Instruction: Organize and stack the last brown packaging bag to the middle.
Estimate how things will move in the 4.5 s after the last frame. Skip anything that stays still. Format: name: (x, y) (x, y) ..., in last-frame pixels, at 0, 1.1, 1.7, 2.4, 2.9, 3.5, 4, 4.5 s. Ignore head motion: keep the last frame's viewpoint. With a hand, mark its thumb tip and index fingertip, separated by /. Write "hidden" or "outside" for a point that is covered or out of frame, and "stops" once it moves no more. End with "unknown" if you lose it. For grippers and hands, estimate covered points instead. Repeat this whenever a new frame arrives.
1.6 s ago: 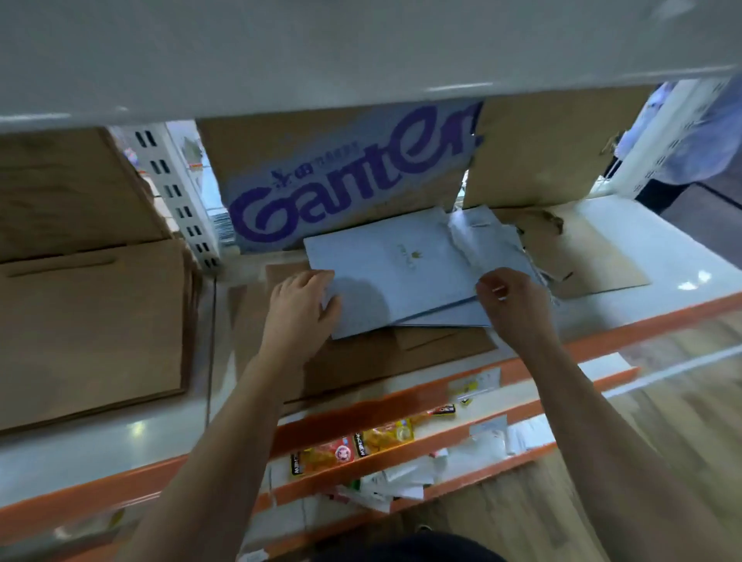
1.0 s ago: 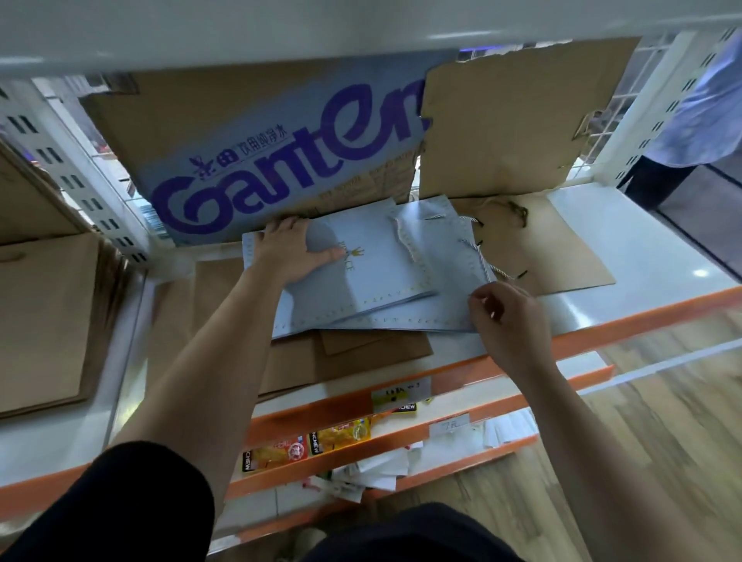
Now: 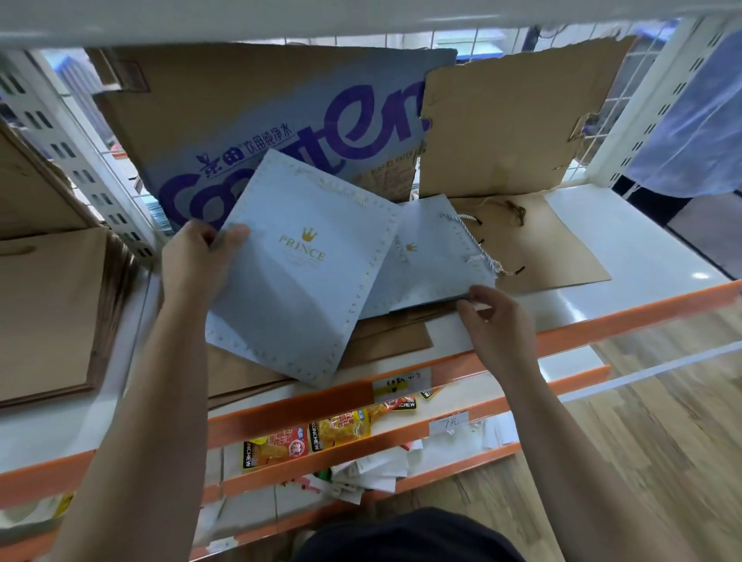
light blue PRINCE gift bag: (301, 267) (301, 276) (192, 311) outside outside outside outside outside
light blue PRINCE gift bag: (423, 257) (445, 265) (347, 283) outside outside outside outside outside
left hand: (242, 223)/(220, 245) (232, 258)/(221, 265) (94, 307)/(91, 330) outside outside outside outside outside
right hand: (463, 300)/(463, 291) (463, 272)/(476, 254) (386, 248)/(380, 263) (25, 338)/(32, 357) outside outside outside outside

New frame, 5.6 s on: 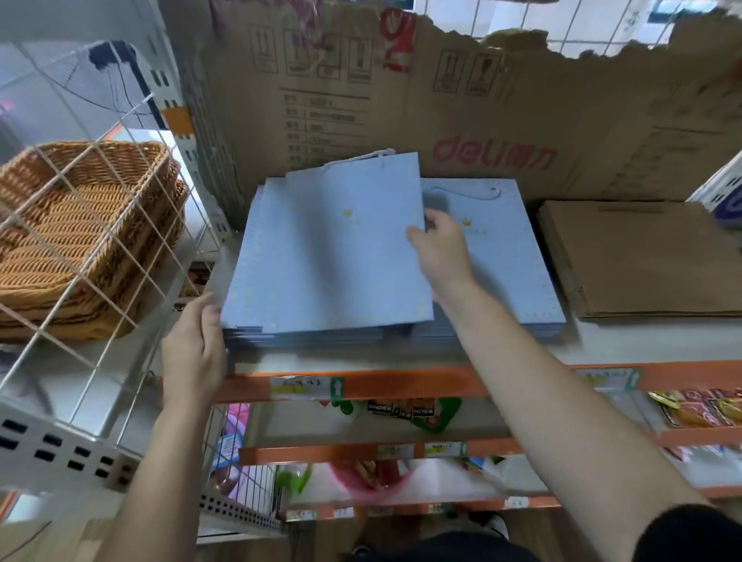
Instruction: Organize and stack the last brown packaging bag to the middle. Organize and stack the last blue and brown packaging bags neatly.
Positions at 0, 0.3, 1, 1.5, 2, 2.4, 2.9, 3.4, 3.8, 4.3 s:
light blue PRINCE gift bag: (350, 243) (327, 249) (309, 249) (305, 232) stops
left hand: (209, 309)/(214, 298) (207, 314)/(215, 303) (207, 315)/(216, 305) (333, 268)/(327, 255) (701, 297)/(656, 292) outside outside outside outside outside
right hand: (404, 236)/(405, 217) (363, 260)/(373, 250) (325, 334)/(346, 265) (454, 260)/(451, 244) outside outside outside outside outside outside

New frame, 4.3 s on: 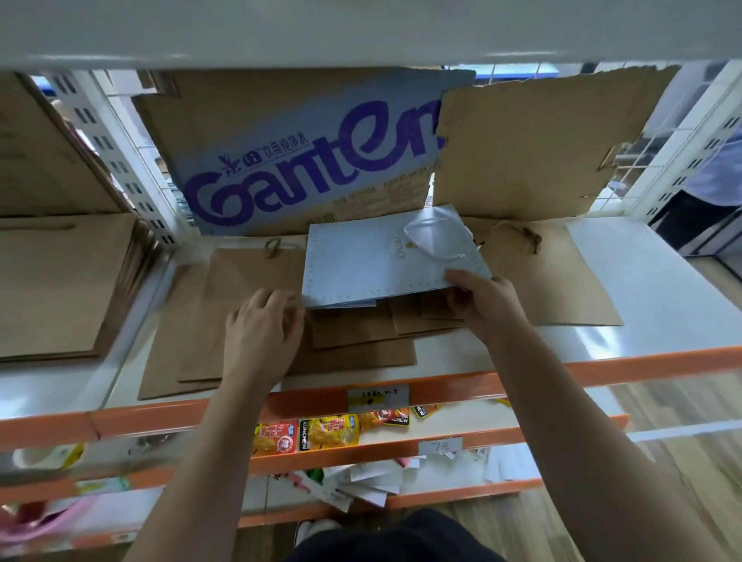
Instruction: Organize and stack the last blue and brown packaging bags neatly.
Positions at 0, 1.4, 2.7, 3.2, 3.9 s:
light blue PRINCE gift bag: (392, 257) (441, 297) (188, 335) (176, 330) (160, 320)
brown paper bag: (350, 326) (335, 250) outside outside outside
left hand: (297, 308)/(292, 299) (286, 262)/(282, 255) outside outside outside
right hand: (446, 276)/(451, 269) (500, 278)/(512, 266) (187, 298)/(181, 306) (172, 290)/(167, 294) (151, 288)/(154, 291)

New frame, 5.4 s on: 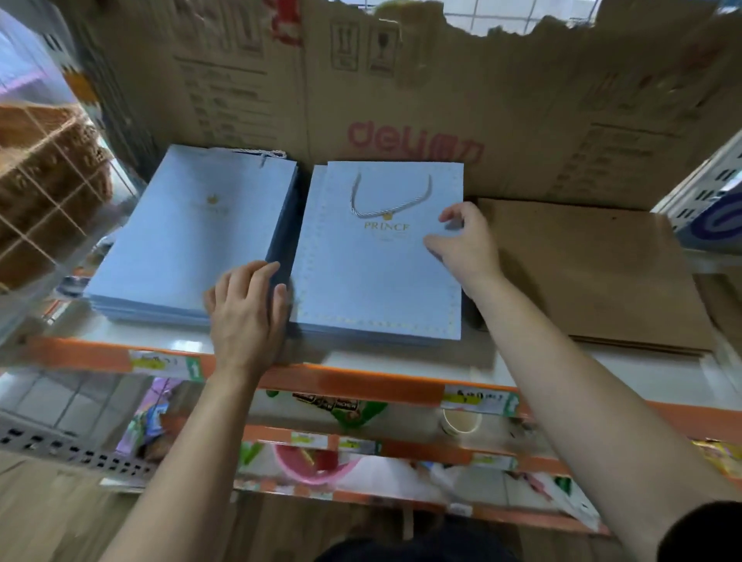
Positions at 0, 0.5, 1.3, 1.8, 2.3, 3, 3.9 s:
light blue PRINCE gift bag: (386, 247) (372, 246) (366, 242) (379, 243) stops
left hand: (276, 283)/(272, 267) (255, 284)/(246, 264) (246, 285)/(249, 273) (354, 257)/(347, 236) (725, 318)/(690, 304) outside outside
right hand: (428, 240)/(441, 220) (406, 300)/(416, 271) (383, 331)/(403, 286) (491, 297)/(493, 273) outside outside outside

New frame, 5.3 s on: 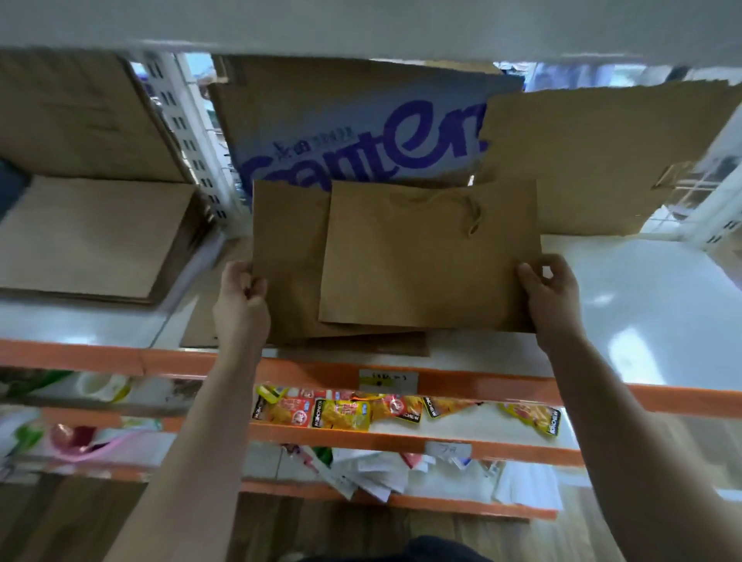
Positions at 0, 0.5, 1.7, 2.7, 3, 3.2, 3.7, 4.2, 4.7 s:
brown paper bag: (296, 261) (41, 279) (28, 229) outside hidden hidden hidden hidden hidden
brown paper bag: (431, 255) (238, 253) (180, 255) (108, 239) (85, 235) (92, 242) (82, 242) (64, 228) (72, 234)
left hand: (259, 282)/(257, 268) outside (2, 236)/outside outside outside outside outside outside outside
right hand: (523, 265)/(525, 262) (311, 261)/(311, 260) (221, 257)/(229, 254) (127, 245)/(147, 240) (109, 252)/(123, 247) (116, 260)/(133, 256) (75, 298)/(139, 255) (74, 288)/(142, 248) (74, 298)/(138, 255)

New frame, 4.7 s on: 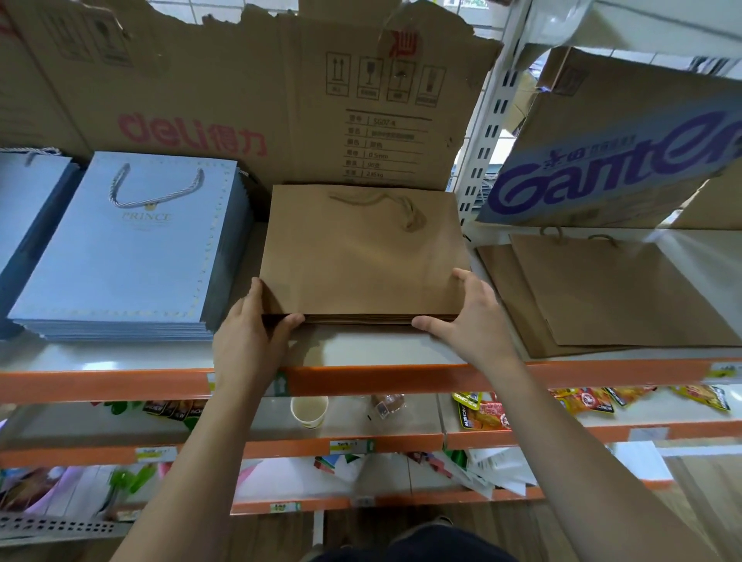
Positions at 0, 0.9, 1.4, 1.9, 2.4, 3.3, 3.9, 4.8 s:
brown paper bag: (510, 299) (510, 299) (510, 299) (545, 295) (552, 255) (325, 253) (326, 256) (331, 243)
brown paper bag: (614, 290) (614, 290) (618, 292) (680, 296) (662, 253) (466, 290) (472, 293) (467, 298)
left hand: (300, 311)/(252, 274) (525, 296)/(514, 259) (565, 317)/(540, 293) (578, 325)/(506, 290) (546, 252)/(525, 245) (301, 254)/(271, 242) (342, 319)/(298, 251) (342, 314)/(304, 245)
right hand: (413, 318)/(456, 268) (626, 299)/(654, 298) (684, 311)/(723, 303) outside outside (565, 298)/(570, 298) (568, 311)/(567, 307) (568, 310)/(564, 304)

